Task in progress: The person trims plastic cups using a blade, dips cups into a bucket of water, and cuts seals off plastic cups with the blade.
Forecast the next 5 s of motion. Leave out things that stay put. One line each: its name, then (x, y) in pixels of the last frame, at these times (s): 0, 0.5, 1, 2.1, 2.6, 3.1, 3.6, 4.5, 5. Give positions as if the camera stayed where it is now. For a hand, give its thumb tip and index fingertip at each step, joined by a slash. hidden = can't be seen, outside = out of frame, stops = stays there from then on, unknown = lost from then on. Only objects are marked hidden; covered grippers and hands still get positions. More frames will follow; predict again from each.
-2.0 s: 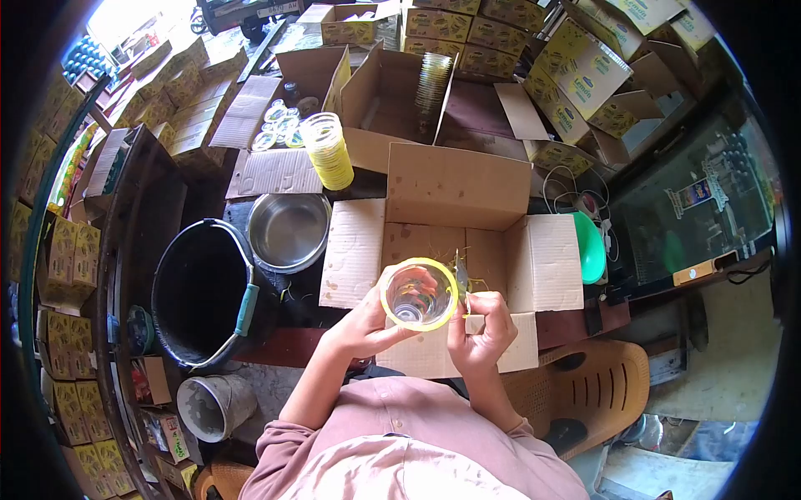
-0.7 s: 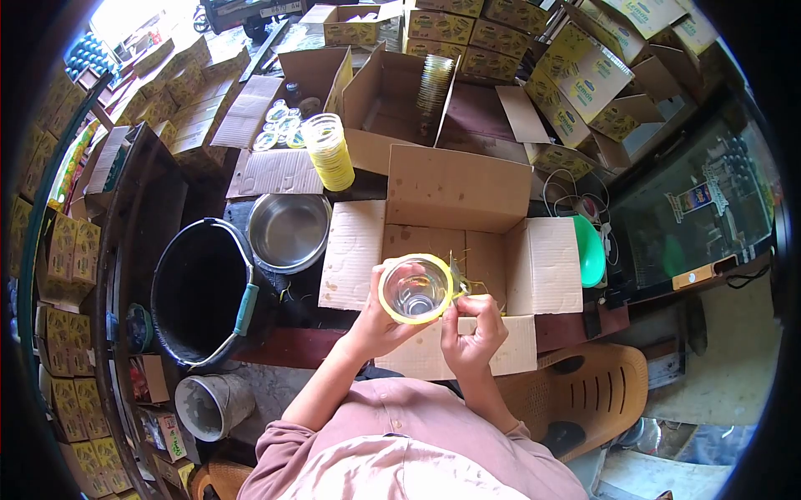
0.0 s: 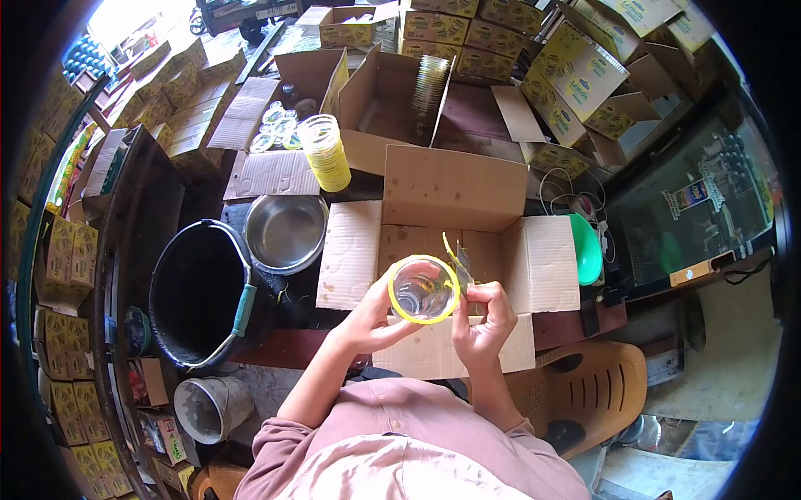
left hand: (430, 323)/(429, 269) (433, 314)/(410, 260) (434, 325)/(417, 271) (436, 325)/(417, 271) (432, 326)/(419, 269) (431, 336)/(431, 278) (440, 319)/(428, 261) (443, 306)/(415, 252) (442, 307)/(414, 253)

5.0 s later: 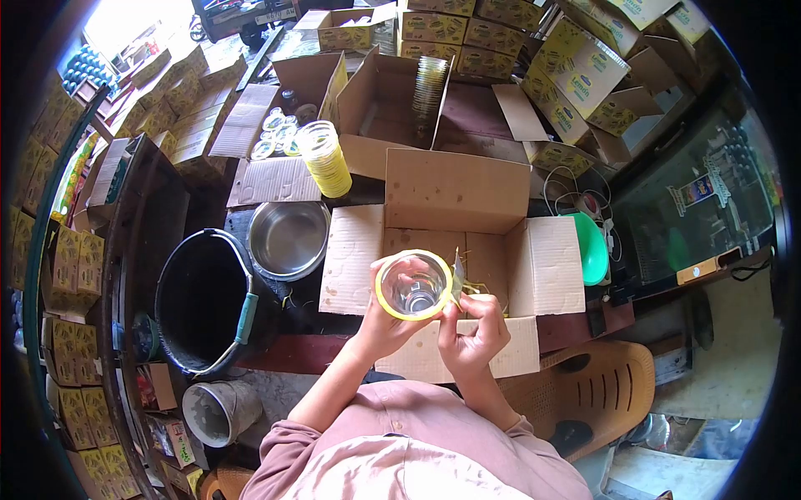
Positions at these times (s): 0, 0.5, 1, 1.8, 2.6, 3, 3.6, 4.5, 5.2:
clear plastic cup with yellow rim: (414, 286) (422, 299) (411, 288) (403, 292) (420, 304) (422, 304) (410, 280) (388, 307) (371, 315)
metal cutter blade: (457, 279) (461, 269) (475, 269) (460, 306) (458, 280) (461, 280) (475, 277) hidden (498, 322)
left hand: (441, 314)/(411, 261) (440, 325)/(418, 271) (417, 298)/(408, 261) (430, 320)/(406, 269) (435, 331)/(415, 277) (434, 330)/(422, 277) (422, 303)/(412, 257) (345, 282)/(391, 255) (357, 317)/(368, 277)
right hand: (449, 300)/(461, 302) (456, 293)/(467, 295) (469, 288)/(479, 292) (449, 324)/(463, 325) (453, 304)/(463, 304) (456, 303)/(463, 303) (469, 294)/(478, 277) (479, 282)/(479, 276) (496, 328)/(519, 306)

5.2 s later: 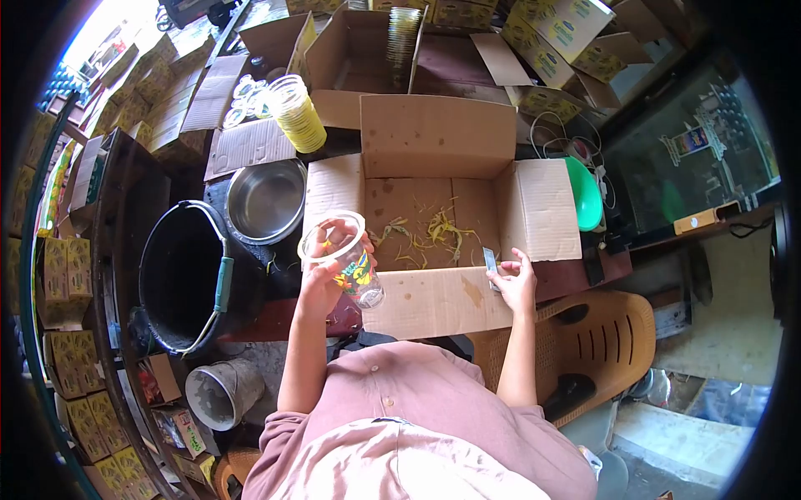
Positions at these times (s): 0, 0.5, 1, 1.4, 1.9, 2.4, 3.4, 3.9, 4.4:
clear plastic cup with yellow rim: (348, 262) (355, 265) (347, 264) (352, 282) (190, 266) (183, 279) (161, 244) (264, 67) (287, 94)
metal cutter blade: (491, 267) (513, 276) (468, 283) (474, 283) stops
left hand: (331, 265)/(342, 223) (355, 277)/(350, 227) (379, 285)/(329, 233) (382, 297)/(320, 255) (157, 289)/(166, 252) (167, 290)/(173, 268) (199, 276)/(160, 244) (161, 303)/(123, 298) (163, 308)/(133, 305)
right hand: (489, 275)/(512, 250) (513, 285)/(536, 265) (472, 299)/(484, 272) (475, 290)/(484, 267) (365, 282)/(357, 256) (185, 314)/(158, 252) (164, 278)/(149, 205) (262, 84)/(274, 41) (276, 103)/(300, 73)

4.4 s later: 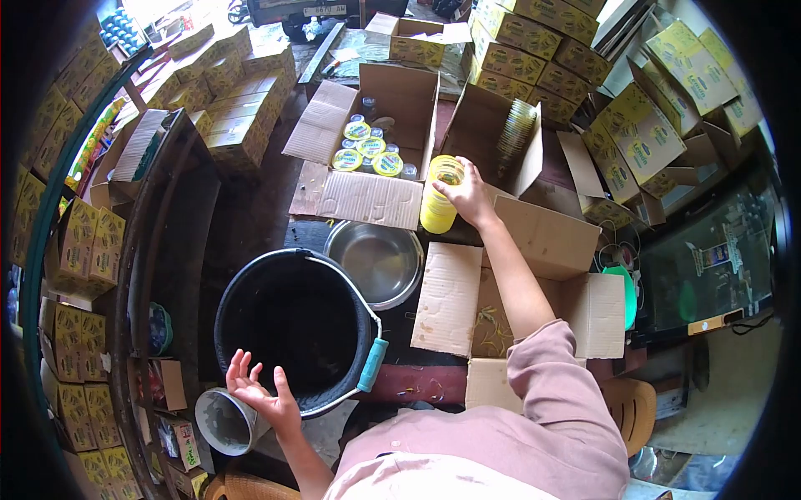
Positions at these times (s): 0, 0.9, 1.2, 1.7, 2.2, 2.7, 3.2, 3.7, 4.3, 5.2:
clear plastic cup with yellow rim: (446, 176) (465, 191) (528, 159) (605, 213) (606, 253) (653, 198) (635, 272) (567, 311) (582, 330) (555, 298)
stack of yellow-rimmed cups: (441, 199) (453, 210) (489, 184) (532, 235) (513, 272) (451, 246) (464, 136) (554, 176) (592, 229) (543, 211)
left hand: (275, 371)/(234, 362) (472, 326)/(438, 280) (475, 244)/(426, 209) (493, 291)/(477, 260) (498, 310)/(485, 275) (481, 305)/(473, 287) (528, 233)/(514, 212) (587, 264)/(581, 242) (581, 317)/(564, 241) (637, 270)/(601, 134)
right hand: (436, 183)/(459, 157) (454, 199)/(471, 174) (521, 169)/(535, 146) (597, 217)/(590, 176) (581, 256)/(567, 205) (688, 184)/(655, 129) (638, 271)/(644, 214) (536, 305)/(565, 235) (546, 313)/(574, 250) (529, 276)/(555, 235)

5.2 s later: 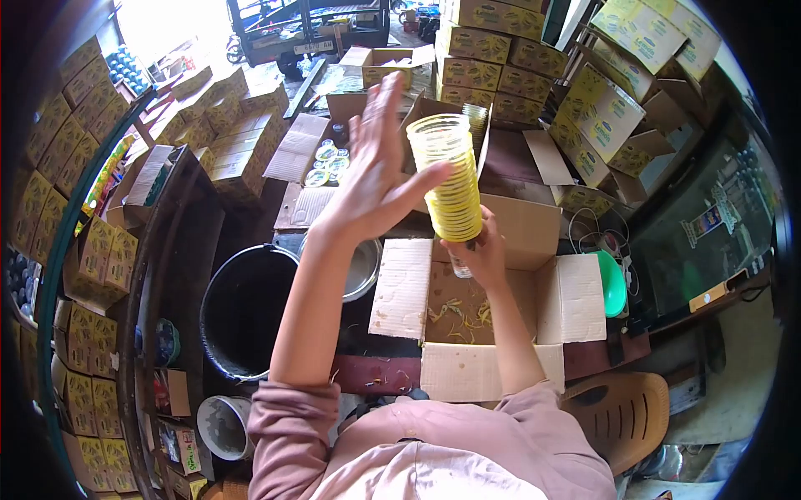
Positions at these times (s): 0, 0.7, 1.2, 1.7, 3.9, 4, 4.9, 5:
clear plastic cup with yellow rim: (462, 254) (424, 180) (405, 189) stops
stack of yellow-rimmed cups: (449, 181) (406, 219) stops
sealed cup with yellow Lemon lid: hidden hidden hidden hidden hidden (364, 140) (396, 316) (414, 331)
left hand: (453, 171)/(393, 83) (209, 355)/(181, 333) (226, 345)/(207, 329) (222, 344)/(208, 330) unknown
right hand: (445, 242)/(472, 204) (413, 210)/(412, 206) (420, 215)/(392, 211) (392, 222)/(365, 210) unknown

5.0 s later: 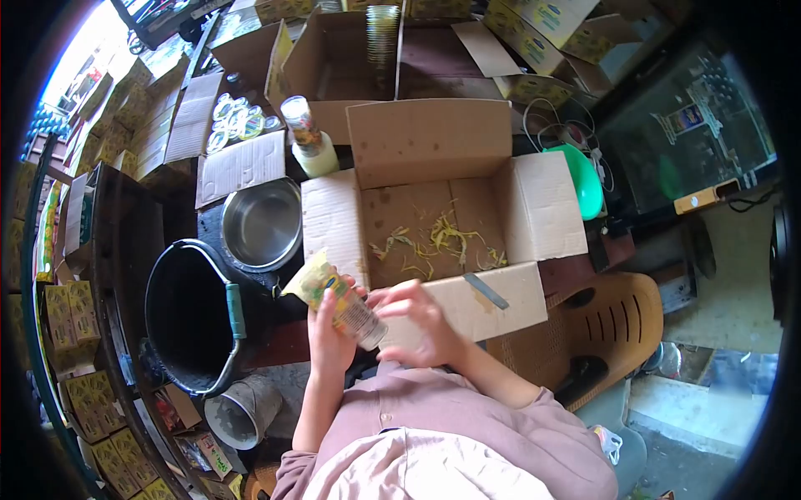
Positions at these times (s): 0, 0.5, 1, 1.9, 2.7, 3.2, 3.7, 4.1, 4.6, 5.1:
metal cutter blade: (486, 291) (487, 292) (489, 244) (463, 241) (363, 307) (354, 308) (361, 304) (386, 306) (437, 294) (452, 296)
sealed cup with yellow Lemon lid: (338, 304) (354, 329) (349, 315) (306, 312) (359, 295) (361, 297) (368, 291) (362, 275) (309, 257) (281, 225)
left hand: (323, 291)/(332, 270) (347, 318)/(353, 301) (383, 339)/(369, 313) (332, 304)/(298, 282) (385, 309)/(341, 274) (388, 311)/(341, 272) (394, 307)/(349, 266) (388, 295)/(343, 251) (335, 259)/(299, 239) (274, 216)/(266, 209)
right hand: (380, 356)/(382, 317) (483, 293)/(482, 275) (489, 235)/(491, 230) (464, 247)/(467, 238) (402, 319)/(384, 299) (395, 329)/(374, 310) (402, 325)/(383, 306) (426, 324)/(407, 307) (456, 306)/(447, 291) (470, 311)/(462, 295)

